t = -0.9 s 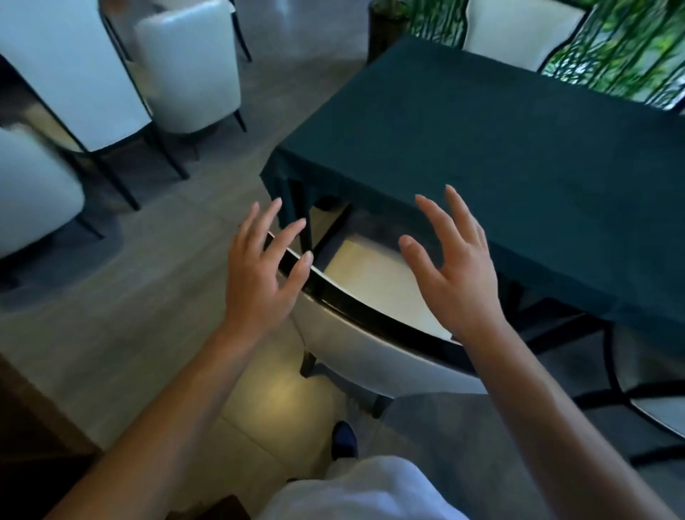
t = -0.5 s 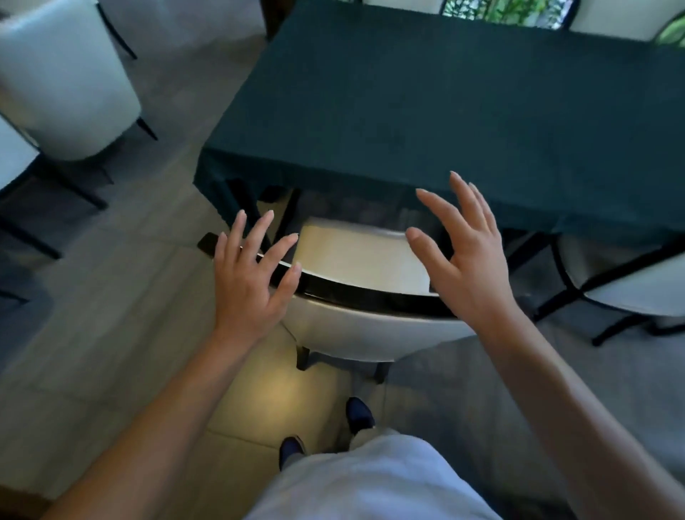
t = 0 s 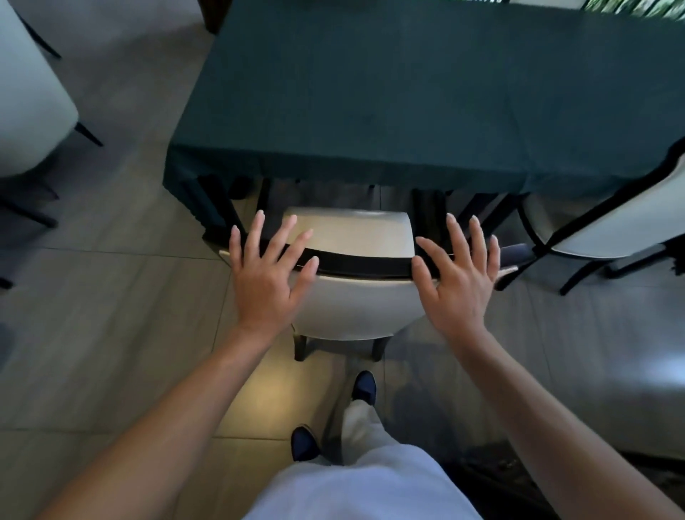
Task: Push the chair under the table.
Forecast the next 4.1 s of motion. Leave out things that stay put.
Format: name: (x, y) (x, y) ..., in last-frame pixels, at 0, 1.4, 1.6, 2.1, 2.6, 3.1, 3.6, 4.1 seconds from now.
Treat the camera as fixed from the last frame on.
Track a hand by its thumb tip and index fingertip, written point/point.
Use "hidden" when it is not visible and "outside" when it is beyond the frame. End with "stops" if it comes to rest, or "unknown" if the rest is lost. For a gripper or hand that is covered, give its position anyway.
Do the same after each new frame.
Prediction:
white chair with black frame: (353, 292) (340, 268) (337, 251) (332, 246) (345, 235) (347, 218) (348, 201) (342, 180)
left hand: (310, 252)/(304, 228) (284, 202)/(290, 192) (276, 173)/(286, 169) (266, 171)/(271, 151) (292, 163)/(302, 150) (297, 143)/(304, 128) (299, 130)/(307, 122) (288, 106)/(295, 100)
right hand: (420, 254)/(424, 239) (405, 217)/(403, 213) (399, 198)/(397, 198) (388, 196)/(391, 187) (413, 182)/(416, 178) (413, 164)/(413, 155) (407, 147)/(410, 135) (393, 123)/(398, 117)

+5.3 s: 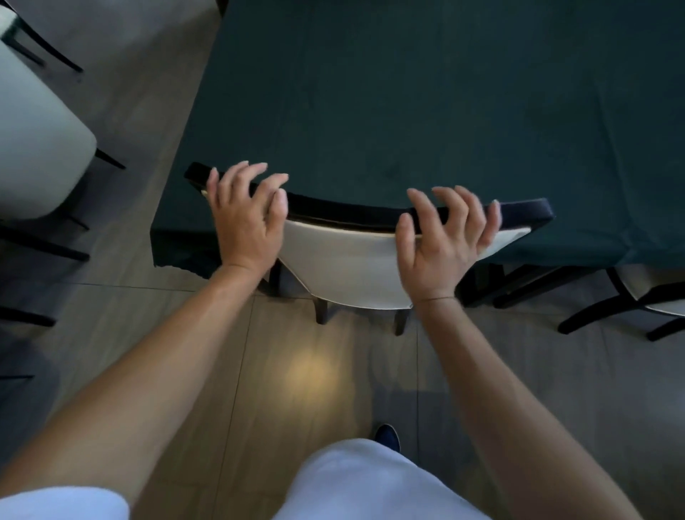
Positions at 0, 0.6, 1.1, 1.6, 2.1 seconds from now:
white chair with black frame: (351, 259) (376, 248) (381, 254) (392, 273) (398, 281)
left hand: (270, 186)/(277, 178) (307, 190)/(310, 178) (309, 193)/(309, 184) (321, 200)/(313, 185) (344, 213)/(325, 194)
right hand: (414, 208)/(420, 193) (454, 199)/(462, 177) (450, 204)/(455, 194) (456, 219)/(456, 187) (443, 233)/(449, 195)

